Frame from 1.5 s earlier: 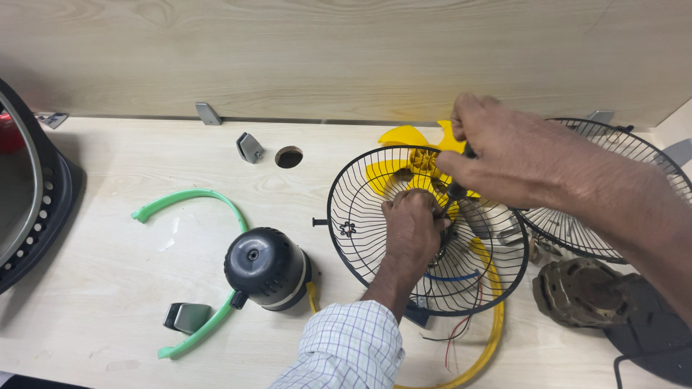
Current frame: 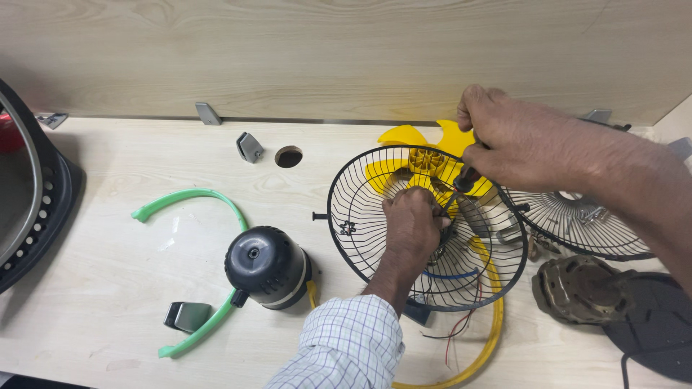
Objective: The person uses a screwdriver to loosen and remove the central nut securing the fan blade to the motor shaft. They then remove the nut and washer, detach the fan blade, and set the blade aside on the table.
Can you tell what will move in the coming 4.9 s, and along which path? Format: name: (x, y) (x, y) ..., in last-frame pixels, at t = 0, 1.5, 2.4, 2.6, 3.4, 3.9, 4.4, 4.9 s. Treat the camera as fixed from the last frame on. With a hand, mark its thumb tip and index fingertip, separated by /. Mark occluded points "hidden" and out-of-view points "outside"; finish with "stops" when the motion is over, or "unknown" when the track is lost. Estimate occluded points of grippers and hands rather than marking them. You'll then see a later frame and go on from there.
red and black screwdriver: (468, 175) (468, 174) (468, 181) (468, 183) (463, 180) (451, 180) (457, 183) (459, 177)
left hand: (450, 221)/(438, 215) (472, 200)/(456, 187) (446, 255)/(434, 204) (450, 251)/(435, 207) stops
right hand: (462, 152)/(467, 118) (454, 138)/(490, 123) (454, 151)/(494, 145) (462, 153)/(496, 149) (450, 151)/(473, 131) (435, 157)/(462, 148) (451, 166)/(475, 147) (442, 164)/(472, 153)

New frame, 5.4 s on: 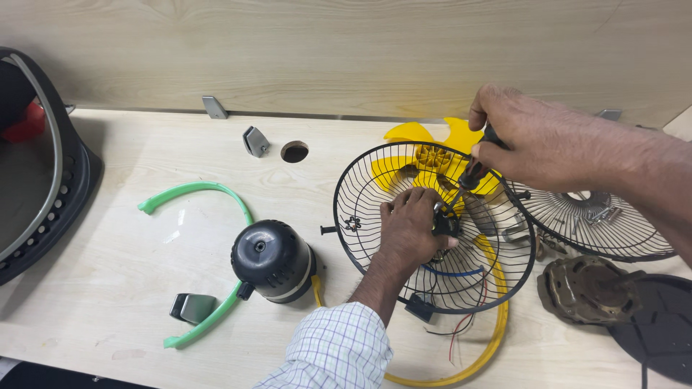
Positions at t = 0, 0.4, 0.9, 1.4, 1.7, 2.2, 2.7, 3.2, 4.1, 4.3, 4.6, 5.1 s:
red and black screwdriver: (474, 173) (473, 178) (463, 181) (467, 184) (473, 179) (467, 183) (472, 178) (470, 177) (535, 221) (574, 239) (618, 253) (690, 220)
left hand: (458, 247)/(441, 199) (456, 250)/(441, 202) (456, 250)/(439, 202) (456, 252)/(440, 207) (455, 251)/(440, 206) (456, 249)/(440, 203) (455, 248)/(438, 205) (455, 249)/(439, 204) (432, 240)/(408, 193) (385, 220)/(360, 187) (367, 244)/(320, 220) (338, 244)/(369, 238)
right hand: (475, 152)/(483, 123) (466, 146)/(496, 137) (464, 162)/(480, 150) (472, 168)/(489, 130) (475, 160)/(494, 141) (457, 145)/(482, 131) (464, 162)/(478, 145) (467, 163)/(463, 133) (561, 176)/(568, 171) (636, 221)/(633, 225) (658, 253)/(659, 254) outside

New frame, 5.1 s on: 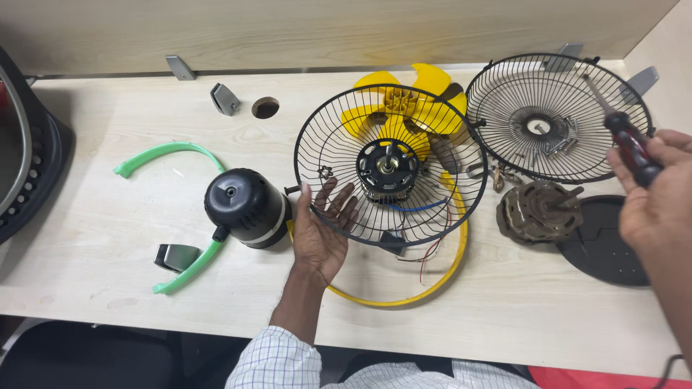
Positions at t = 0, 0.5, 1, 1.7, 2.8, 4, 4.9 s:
red and black screwdriver: (621, 128) (589, 143) (571, 126) stops
small silver screw: hidden hidden hidden hidden (570, 128) (371, 170) (369, 173)
left hand: (301, 186)/(335, 182) (321, 197)/(350, 189) (321, 198)/(350, 190) (319, 198)/(351, 189) (332, 192)/(354, 190) (370, 237)/(358, 194) (376, 232)/(360, 195)
right hand: (656, 148)/(667, 141) (590, 165)/(596, 156) (575, 163)/(570, 143) (551, 162)/(558, 147) (582, 118)/(591, 122) (380, 170)/(382, 162) (378, 171)/(378, 165)

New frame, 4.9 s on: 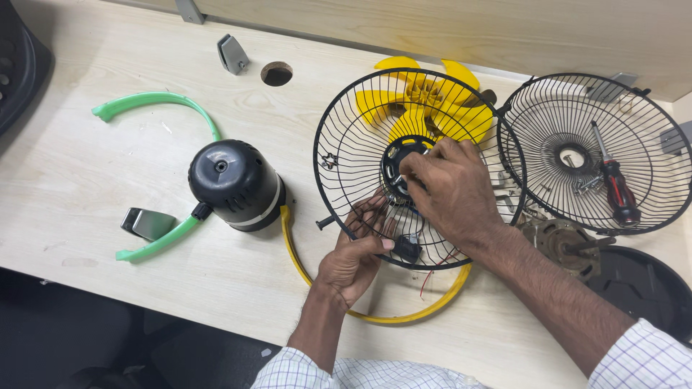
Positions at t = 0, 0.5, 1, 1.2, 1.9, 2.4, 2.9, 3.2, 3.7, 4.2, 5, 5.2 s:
red and black screwdriver: (612, 175) (612, 175) (612, 175) (612, 175) (612, 175) (612, 175) (611, 176) (610, 177) (628, 175) (681, 70) (419, 106) (402, 102)
black wire fan guard with motor: (417, 169) (419, 170) (421, 170) (424, 170) (427, 173) (430, 173) (433, 175) (428, 175) (423, 172) (420, 173) (415, 167) (410, 165)
left hand: (389, 246)/(378, 200) (391, 245)/(379, 200) (392, 245)/(381, 200) (392, 245)/(381, 199) (392, 228)/(382, 199) (357, 195)/(314, 183) (414, 178)/(397, 149) (417, 184)/(406, 175) (403, 180)/(398, 174) (400, 182)/(395, 172) (403, 180)/(396, 169) (400, 176)/(394, 168)
right hand: (407, 181)/(409, 175) (404, 185)/(403, 174) (398, 184)/(407, 174) (395, 182)/(412, 173) (404, 183)/(409, 176) (396, 180)/(413, 174) (563, 157)/(598, 141) (591, 212)/(618, 204) (634, 198)/(648, 197) outside (423, 116)/(448, 55) (409, 115)/(428, 55)

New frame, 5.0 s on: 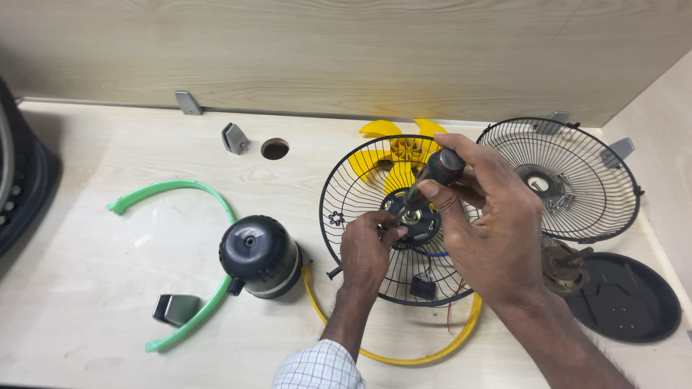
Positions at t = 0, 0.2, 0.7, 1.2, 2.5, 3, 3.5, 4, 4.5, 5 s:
red and black screwdriver: (426, 186) (406, 181) (387, 172) (378, 166) (367, 177) (378, 183) (369, 194) (390, 183) (375, 178) (379, 192)
black wire fan guard with motor: (412, 218) (406, 217) (399, 215) stops
left hand: (403, 231)/(395, 222) (400, 228)/(393, 221) (397, 229)/(392, 224) (398, 233)/(393, 227) (402, 250)/(392, 224) (403, 250)/(392, 227) (401, 247)/(391, 226) (398, 234)/(389, 227) stops
right hand: (426, 188)/(439, 140) (413, 188)/(423, 141) (403, 183)/(413, 135) (392, 177)/(409, 139) (404, 175)/(403, 140) (402, 172)/(416, 153) (406, 203)/(390, 177) (399, 191)/(414, 160) (382, 187)/(397, 161) (391, 219)/(385, 200)

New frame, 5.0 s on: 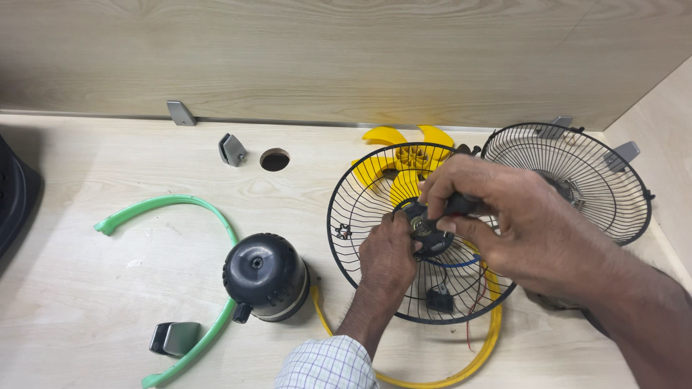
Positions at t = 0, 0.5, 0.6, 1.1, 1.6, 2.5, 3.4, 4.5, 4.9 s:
red and black screwdriver: (441, 212) (449, 199) (450, 197) (451, 217) (418, 226) (482, 196) (462, 194) (460, 197) (461, 200)
black wire fan guard with motor: (424, 229) (426, 232) (426, 233) (429, 236) (426, 237) (439, 237) stops
left hand: (420, 245)/(403, 227) (417, 252)/(396, 212) (417, 250)/(395, 208) (450, 270)/(398, 205) (448, 270)/(399, 205) (335, 255)/(339, 225) (442, 256)/(419, 217) (432, 259)/(407, 220) (436, 261)/(409, 218)
right hand: (438, 235)/(431, 216) (444, 186)/(463, 168) (441, 181)/(468, 159) (461, 219)/(468, 180) (412, 225)/(423, 184) (480, 187)/(518, 148) (479, 178)/(473, 134) (483, 159)/(485, 127) (485, 175)/(480, 138)

